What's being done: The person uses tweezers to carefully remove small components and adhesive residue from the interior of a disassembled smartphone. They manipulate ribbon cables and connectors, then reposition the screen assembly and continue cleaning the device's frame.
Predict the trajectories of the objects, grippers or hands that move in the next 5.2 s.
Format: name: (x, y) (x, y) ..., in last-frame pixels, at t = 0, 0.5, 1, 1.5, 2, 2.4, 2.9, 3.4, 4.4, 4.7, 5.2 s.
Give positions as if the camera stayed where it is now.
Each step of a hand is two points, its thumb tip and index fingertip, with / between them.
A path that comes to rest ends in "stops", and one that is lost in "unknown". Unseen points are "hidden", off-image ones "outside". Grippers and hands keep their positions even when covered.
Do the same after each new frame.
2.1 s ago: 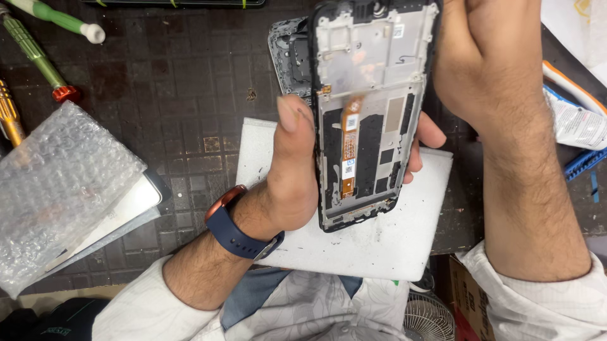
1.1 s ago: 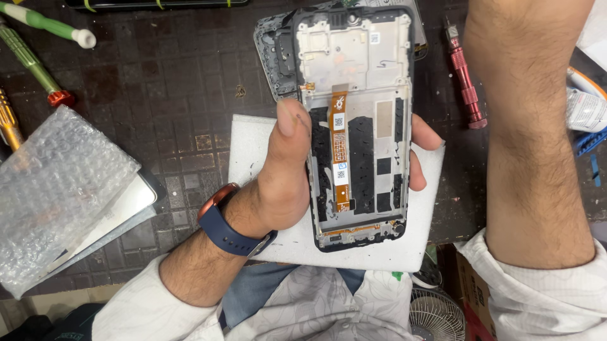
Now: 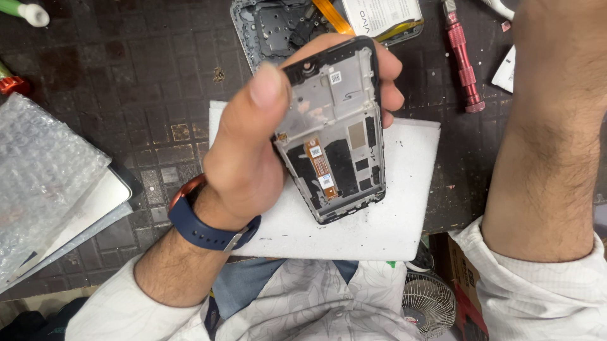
phone screen frame with orange ribbon cable: (334, 134) (325, 139) (337, 151) (340, 148) (334, 153) (323, 149) (297, 145) (285, 242) (322, 208) (326, 205) (326, 205)
metal tweezers: hidden (504, 239) (515, 150) (499, 95) (508, 202) (509, 284) (496, 284) (496, 208) (494, 219) (493, 225) (497, 228)
small black phone component: hidden (406, 189) (420, 116) hidden hidden hidden hidden hidden hidden hidden hidden
left hand: (249, 94)/(364, 74) (255, 46)/(362, 66) (284, 55)/(384, 77) (289, 52)/(387, 65) (272, 62)/(355, 25) (245, 71)/(324, 11) (175, 81)/(251, 83) (155, 259)/(189, 250) (317, 210)/(294, 174) stops
right hand: outside/(529, 8) (482, 208)/(509, 228) (499, 150)/(513, 149) (460, 89)/(483, 87) (485, 183)/(503, 182) (476, 263)/(501, 269) (457, 270)/(461, 247) (460, 215)/(447, 200) (430, 191)/(464, 193) (431, 187)/(466, 194) (419, 184)/(460, 194)

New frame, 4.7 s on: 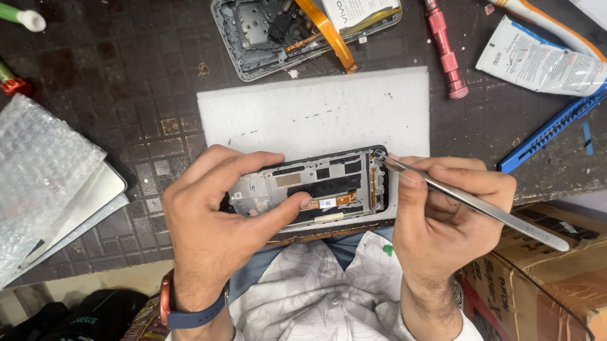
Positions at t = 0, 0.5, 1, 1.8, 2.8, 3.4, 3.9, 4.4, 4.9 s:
metal tweezers: (474, 203) (475, 204) (428, 223) (400, 220) (418, 216) (435, 219) (467, 212) (413, 202) (441, 189)
right hand: (413, 167)/(448, 173) (399, 164)/(438, 172) (388, 178)/(410, 192) (376, 189)/(388, 197) (387, 187)/(400, 193) (395, 186)/(420, 196) (426, 191)/(457, 186) (378, 163)/(386, 145) (433, 134)/(433, 133)

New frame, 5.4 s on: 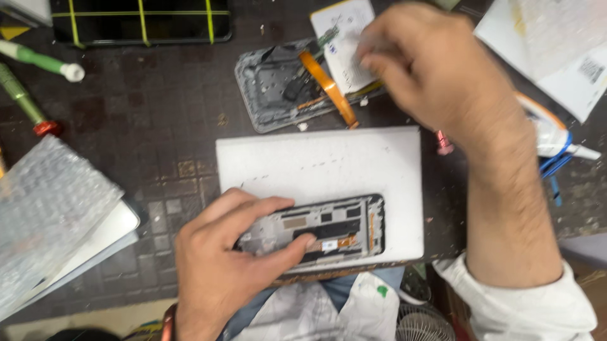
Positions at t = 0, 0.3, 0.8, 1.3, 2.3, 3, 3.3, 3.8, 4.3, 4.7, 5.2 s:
phone screen frame with orange ribbon cable: (309, 233) (310, 233) (308, 237) (301, 241) (286, 220) (272, 226) (270, 220) (277, 215) (237, 259) (324, 246) (328, 243)
metal tweezers: (386, 117) (363, 48) (371, 41) (291, 189) hidden (271, 230) (290, 228) (350, 168) (440, 78) (540, 25) (520, 102)
left hand: (304, 238)/(286, 201) (304, 240)/(284, 200) (301, 242)/(283, 204) (258, 216)/(256, 184) (246, 228)/(246, 209) (207, 219)/(240, 236) (206, 218)/(239, 237) (205, 213)/(241, 226) (150, 227)/(200, 215) (364, 196)/(342, 205) (371, 199)/(351, 196)
right hand: (369, 56)/(369, 45) (366, 64)/(369, 43) (372, 47)/(377, 35) (301, 222)/(301, 190) (298, 183)/(318, 190) (276, 244)/(238, 220) (301, 251)/(290, 241) (378, 255)/(334, 236) (468, 93)/(404, 133) (583, 11)/(508, 57) outside

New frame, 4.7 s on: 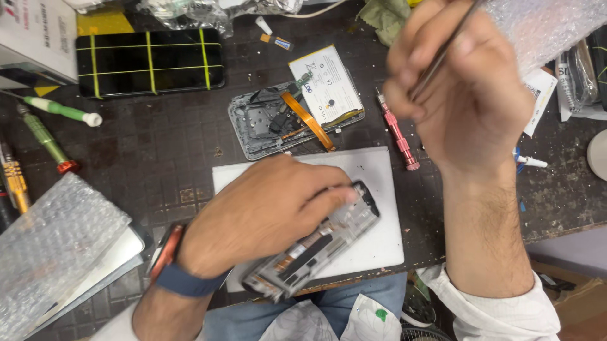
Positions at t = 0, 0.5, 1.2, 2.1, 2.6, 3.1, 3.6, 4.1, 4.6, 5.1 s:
metal tweezers: (444, 51) (447, 106) (450, 166) (381, 228) (375, 224) (376, 225) (377, 227) (378, 227) (377, 228) (372, 227)
left hand: (345, 197)/(329, 209) (353, 200)/(338, 202) (332, 210)/(335, 201) (334, 212)/(327, 203) stops
right hand: (466, 40)/(430, 74) (533, 24)/(514, 31) (437, 158)/(459, 133) (369, 227)/(377, 220) (367, 227)/(373, 218) (367, 226)/(375, 216) (368, 225)/(375, 216) (367, 226)/(373, 217) stops

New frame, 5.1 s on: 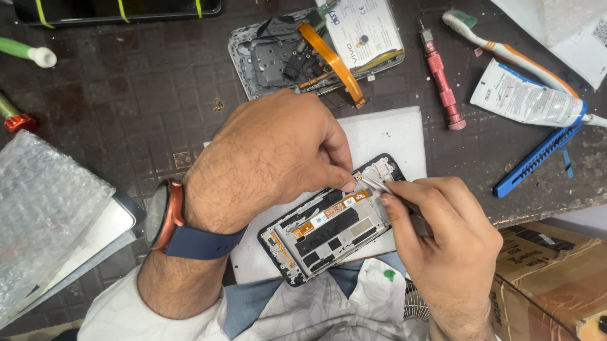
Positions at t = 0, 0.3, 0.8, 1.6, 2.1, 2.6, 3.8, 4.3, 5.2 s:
phone screen frame with orange ribbon cable: (333, 220) (334, 218) (335, 218) (348, 219) (351, 218) (375, 228) (348, 214) stops
metal tweezers: (398, 198) (400, 197) (404, 197) (421, 202) (422, 202) (424, 201) (498, 220) (521, 175) (447, 210)
left hand: (354, 184)/(344, 169) (350, 186)/(341, 172) (351, 196)/(346, 166) (367, 178)/(335, 174) (367, 172)/(342, 173) (353, 174)/(347, 184) (348, 195)/(341, 167) (350, 197)/(344, 164) (350, 198)/(343, 169)
right hand: (388, 197)/(398, 184) (388, 193)/(399, 184) (391, 193)/(401, 187) (405, 186)/(417, 188) (404, 184)/(418, 188) (404, 182)/(419, 188) (480, 203)/(479, 206) (529, 213)/(503, 211) (397, 190)/(421, 196)

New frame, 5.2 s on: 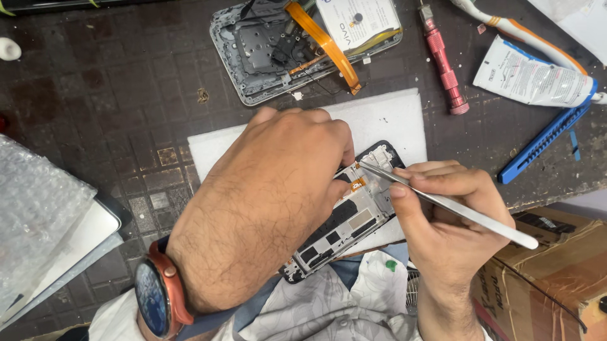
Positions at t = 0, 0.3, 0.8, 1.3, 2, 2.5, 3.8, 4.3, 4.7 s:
metal tweezers: (448, 204) (440, 208) (434, 215) (439, 212) (395, 209) (370, 224) (377, 204) (381, 200) (384, 198)
left hand: (346, 194)/(338, 163) (348, 193)/(336, 165) (348, 190)/(339, 169) (345, 189)/(341, 167) (343, 187)/(326, 182) (337, 187)/(325, 179) (336, 187)/(323, 182) (336, 187)/(325, 179) (341, 187)/(325, 172)
right hand: (395, 183)/(421, 189) (392, 183)/(414, 190) (383, 189)/(413, 199) (385, 187)/(421, 202) (370, 183)/(362, 159) (379, 173)/(371, 167) (367, 179)/(372, 168) (361, 178)/(369, 164) (360, 174)/(371, 158)

